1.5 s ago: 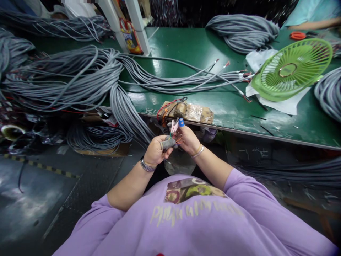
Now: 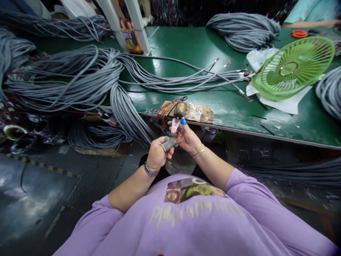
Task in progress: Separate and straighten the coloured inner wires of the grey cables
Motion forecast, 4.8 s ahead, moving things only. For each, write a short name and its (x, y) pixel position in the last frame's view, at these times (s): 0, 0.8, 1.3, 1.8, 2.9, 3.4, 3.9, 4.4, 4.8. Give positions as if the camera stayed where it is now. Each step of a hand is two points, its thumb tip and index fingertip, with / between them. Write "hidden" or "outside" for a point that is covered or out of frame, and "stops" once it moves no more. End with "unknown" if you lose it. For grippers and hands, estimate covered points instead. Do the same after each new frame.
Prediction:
left hand: (176, 139)/(172, 147) (172, 136)/(170, 143) (173, 138)/(171, 144) (173, 139)/(172, 145) (171, 139)/(171, 144) (168, 142)/(168, 146) (169, 138)/(169, 142) (169, 138)/(169, 143) (171, 150)/(170, 154)
right hand: (182, 115)/(173, 123) (178, 121)/(173, 126) (181, 116)/(171, 125) (179, 114)/(171, 122) (179, 115)/(172, 123) (184, 116)/(172, 125) (179, 119)/(171, 127) (180, 116)/(172, 125) (173, 146)/(175, 146)

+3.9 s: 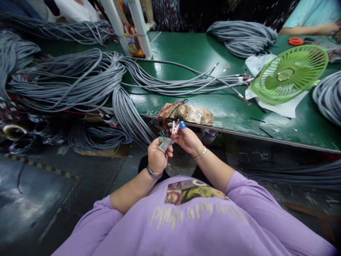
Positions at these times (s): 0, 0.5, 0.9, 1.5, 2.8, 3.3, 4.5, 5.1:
left hand: (169, 140)/(169, 143) (170, 140)/(170, 145) (171, 152)/(171, 155) (175, 155)/(174, 159) (167, 151)/(168, 154) (169, 153)/(170, 156) (170, 153)/(171, 157) (170, 147)/(171, 152)
right hand: (180, 121)/(172, 129) (181, 118)/(172, 127) (174, 148)/(175, 148) (177, 153)/(178, 152) (168, 148)/(167, 145) (166, 148)/(170, 150) (166, 149)/(169, 150) (182, 124)/(175, 133)

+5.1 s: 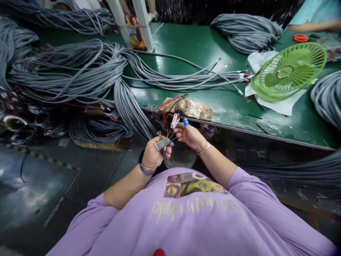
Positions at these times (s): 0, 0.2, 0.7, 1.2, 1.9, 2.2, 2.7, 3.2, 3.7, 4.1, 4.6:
left hand: (169, 139)/(170, 144) (173, 134)/(173, 139) (174, 135)/(173, 139) (173, 137)/(173, 142) (174, 133)/(175, 138) (174, 133)/(175, 137) (172, 136)/(172, 140) (170, 132)/(171, 136) (170, 132)/(172, 136) (171, 133)/(173, 136) (179, 144)/(176, 149)
right hand: (182, 118)/(175, 127) (179, 116)/(177, 124) (180, 111)/(172, 119) (181, 114)/(172, 122) (180, 113)/(172, 122) (180, 110)/(171, 121) (183, 111)/(171, 120) (177, 117)/(174, 122) (181, 114)/(173, 123) (181, 110)/(173, 119) (172, 139)/(176, 139)

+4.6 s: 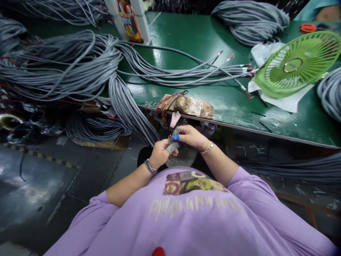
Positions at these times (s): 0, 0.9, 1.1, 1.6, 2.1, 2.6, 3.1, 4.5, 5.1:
left hand: (178, 144)/(176, 148) (174, 144)/(175, 149) (172, 142)/(173, 147) (171, 141)/(172, 144) (169, 139)/(169, 143) (169, 140)/(170, 145) (167, 137)/(168, 141) (169, 133)/(169, 135) (171, 134)/(170, 137)
right hand: (171, 139)/(175, 139) (178, 130)/(180, 132) (172, 137)/(173, 137) (169, 137)/(173, 137) (167, 135)/(170, 136) (166, 136)/(172, 138) (182, 117)/(178, 125) (180, 111)/(171, 119) (182, 108)/(170, 117)

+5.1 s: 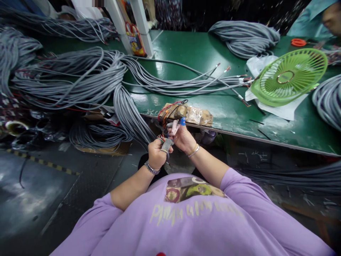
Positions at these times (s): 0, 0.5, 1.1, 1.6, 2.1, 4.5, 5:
bunch of grey cables: (129, 114) (129, 114) (129, 114) (130, 116) (127, 123) (126, 111) (126, 111)
left hand: (171, 141)/(171, 144) (166, 141)/(165, 140) (169, 141)/(168, 141) (157, 143)/(159, 146) (158, 151)/(161, 153) (163, 103)/(166, 103) (162, 104)/(165, 102)
right hand: (182, 116)/(171, 125) (180, 119)/(174, 128) (179, 117)/(173, 125) (191, 130)/(183, 138) (202, 148)/(198, 153) unknown

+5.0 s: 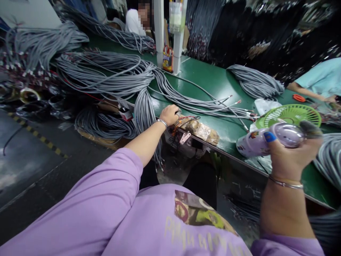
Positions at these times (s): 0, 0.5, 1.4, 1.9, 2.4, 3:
purple flip-top water bottle: hidden (262, 138) (254, 148) (250, 155) (228, 211) (231, 217)
left hand: (178, 114)/(180, 113) (180, 116)/(181, 112) (176, 115)/(178, 113) (179, 112)/(176, 110) (178, 112)/(176, 106) (178, 112)/(177, 107)

